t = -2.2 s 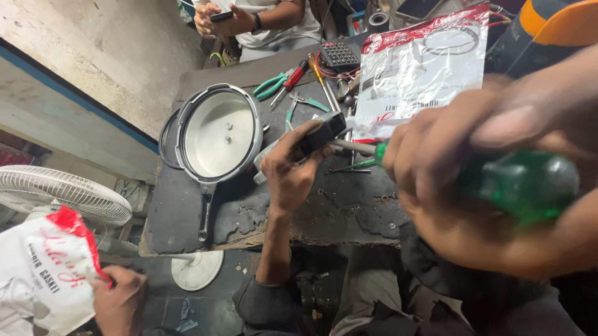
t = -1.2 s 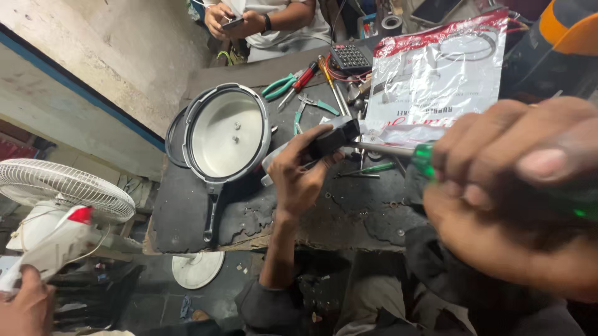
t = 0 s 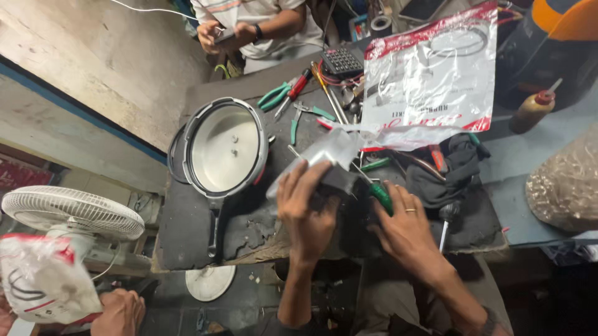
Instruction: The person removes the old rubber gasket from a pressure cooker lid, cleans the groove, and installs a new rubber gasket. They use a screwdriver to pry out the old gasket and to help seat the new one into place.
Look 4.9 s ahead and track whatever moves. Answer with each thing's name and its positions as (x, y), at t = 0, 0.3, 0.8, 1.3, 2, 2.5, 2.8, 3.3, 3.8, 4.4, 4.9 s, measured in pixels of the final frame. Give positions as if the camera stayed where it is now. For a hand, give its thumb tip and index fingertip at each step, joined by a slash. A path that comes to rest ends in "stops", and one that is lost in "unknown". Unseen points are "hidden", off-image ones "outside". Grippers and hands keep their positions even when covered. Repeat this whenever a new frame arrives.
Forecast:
green-handled screwdriver: (374, 187) hidden hidden hidden hidden hidden hidden hidden (370, 197) (370, 186) (482, 180)
aluminium pressure cooker lid: (316, 163) (323, 172) (322, 171) (319, 171) (320, 171) (319, 172) (317, 174) (316, 176) (306, 169) (307, 152) (306, 144)
black plastic lid handle: (336, 179) (363, 191) (365, 190) (368, 190) (373, 192) (369, 194) (365, 199) (364, 201) (326, 200) (296, 167) (300, 146)
left hand: (338, 192)/(326, 165) (348, 200)/(345, 171) (352, 203)/(345, 171) (346, 205)/(343, 170) (350, 207)/(347, 173) (348, 209)/(346, 175) (342, 212)/(340, 177) (341, 218)/(337, 181) (328, 194)/(326, 173) (318, 164)/(304, 146) (322, 154)/(315, 132)
right hand: (374, 224)/(374, 196) (370, 212)/(374, 204) (362, 207)/(369, 201) (364, 215)/(357, 211) (368, 210)/(372, 196) (363, 210)/(367, 199) (363, 217)/(367, 211) (361, 215)/(371, 220) (347, 224)/(342, 207) (382, 203)/(388, 185) (540, 196)/(556, 176)

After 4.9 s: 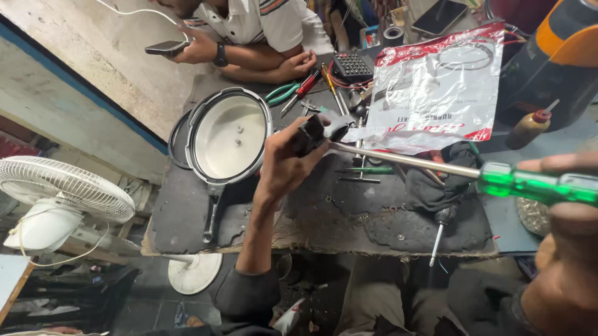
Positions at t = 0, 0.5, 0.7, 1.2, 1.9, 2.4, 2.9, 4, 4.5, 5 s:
green-handled screwdriver: (486, 177) (452, 147) (443, 132) (400, 96) (401, 94) (421, 143) (416, 134) (440, 174) (390, 200) (384, 190)
aluminium pressure cooker lid: (316, 133) (314, 138) (316, 140) (308, 141) (309, 139) (313, 143) (314, 145) (327, 162) (323, 174) (325, 173)
black plastic lid handle: (309, 134) (318, 135) (322, 132) (324, 119) (315, 117) (318, 132) (324, 134) (337, 173) (334, 199) (355, 183)
left hand: (330, 145)/(326, 122) (335, 145)/(330, 121) (339, 143)/(334, 121) (340, 139)/(331, 121) (336, 135)/(325, 119) (339, 146)/(335, 122) (346, 149)/(338, 120) (334, 170)/(326, 149) (340, 196)/(331, 180) (355, 201)/(349, 174)
right hand: (541, 193)/(556, 176) (458, 161)/(500, 114) (452, 144)/(492, 79) (459, 77)/(453, 26) (502, 70)/(441, 63) (550, 123)/(452, 130) (540, 108)/(457, 103) (503, 175)/(497, 174) (392, 222)/(389, 209) (368, 205)/(368, 192)

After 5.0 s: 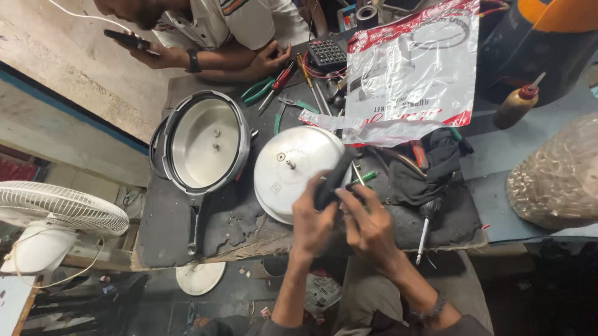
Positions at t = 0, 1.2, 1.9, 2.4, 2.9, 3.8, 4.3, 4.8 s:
black plastic lid handle: (333, 182) (336, 201) (322, 209) (322, 214) (317, 210) (327, 205) (320, 202) (307, 202)
left hand: (335, 200)/(327, 172) (323, 233)/(325, 200) (315, 243)/(310, 220) (328, 245)/(314, 221) (326, 243)/(318, 207) (322, 220)/(316, 201) (315, 229)/(309, 203) (308, 225)/(294, 203)
right hand: (347, 205)/(346, 191) (343, 208)/(343, 200) (331, 222)/(334, 215) (337, 222)/(338, 212) (333, 214)/(333, 205) (336, 200)/(340, 194) (345, 197)/(344, 191) (356, 199)/(352, 190)

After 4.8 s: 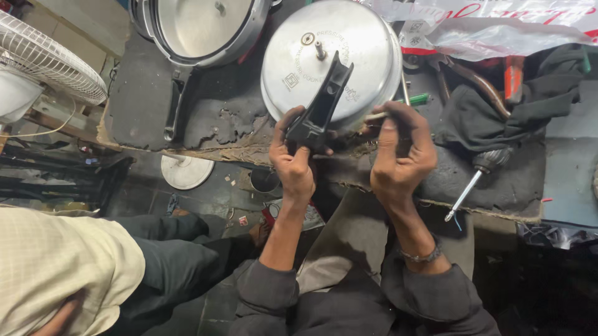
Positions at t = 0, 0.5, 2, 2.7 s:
black plastic lid handle: (320, 107) (317, 111) (254, 100) (254, 100)
small metal screw: (376, 117) (392, 120) (412, 109) (395, 107)
left hand: (311, 141)/(301, 108) (307, 141)/(296, 113) (248, 135)/(245, 105) (254, 132)/(245, 104)
right hand: (390, 119)/(389, 106) (406, 123)/(396, 115) (410, 117)/(419, 114) (399, 116)/(406, 105)

